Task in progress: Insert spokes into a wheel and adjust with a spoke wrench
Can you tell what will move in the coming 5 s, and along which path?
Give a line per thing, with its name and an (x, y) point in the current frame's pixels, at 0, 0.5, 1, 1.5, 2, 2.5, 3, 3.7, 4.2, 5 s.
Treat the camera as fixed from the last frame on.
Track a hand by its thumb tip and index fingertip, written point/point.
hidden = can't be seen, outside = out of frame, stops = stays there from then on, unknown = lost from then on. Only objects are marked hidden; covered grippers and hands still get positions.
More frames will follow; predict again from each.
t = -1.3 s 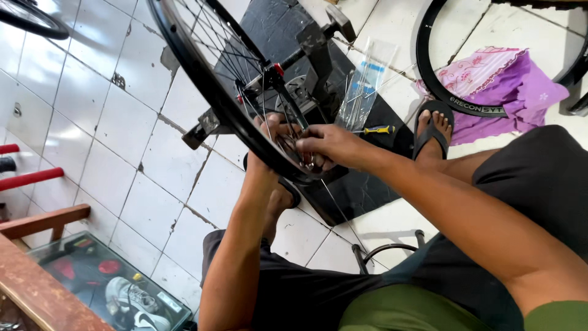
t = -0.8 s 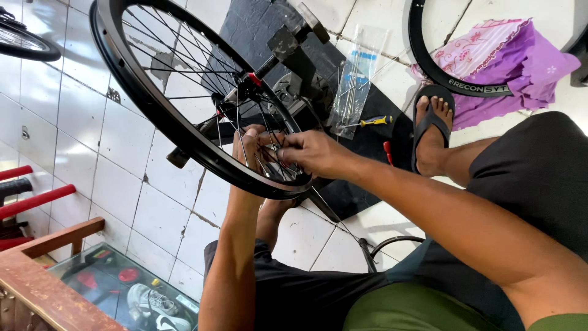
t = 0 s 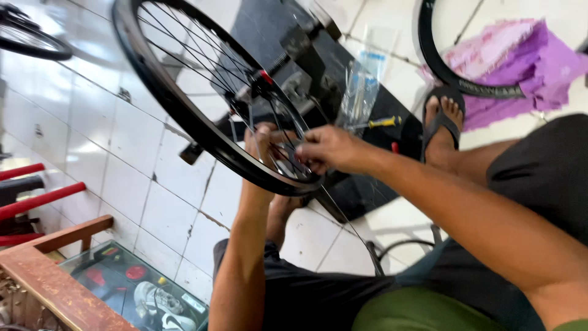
left hand: (265, 128)/(271, 125) (269, 128)/(288, 130) (275, 132)/(276, 131) (267, 131)/(273, 130) (270, 131)/(272, 122) (267, 133)/(275, 130) (266, 130)/(273, 130) (265, 133)/(269, 133) (271, 132)/(275, 133) (279, 156)/(278, 143)
right hand: (298, 146)/(304, 156) (295, 155)/(304, 155) (295, 155)/(295, 147) (298, 157)/(303, 160) (302, 151)/(299, 149) (302, 148)/(297, 152) (299, 162)/(299, 161) (296, 151)/(297, 160) (299, 146)/(302, 158) (296, 155)/(300, 151)

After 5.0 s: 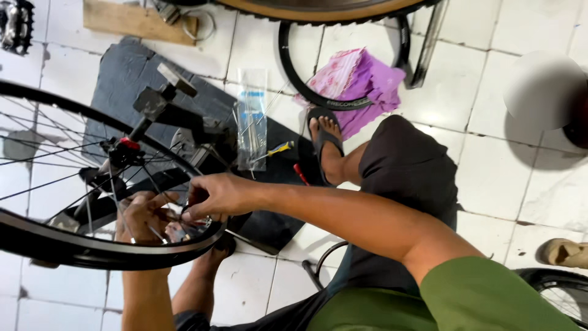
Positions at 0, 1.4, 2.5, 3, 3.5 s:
left hand: (161, 220)/(158, 206) (201, 202)/(187, 184) (145, 192)/(154, 190) stops
right hand: (181, 213)/(188, 205) (198, 214)/(194, 204) (185, 213)/(187, 201) (186, 206)/(187, 205) (181, 213)/(183, 200)

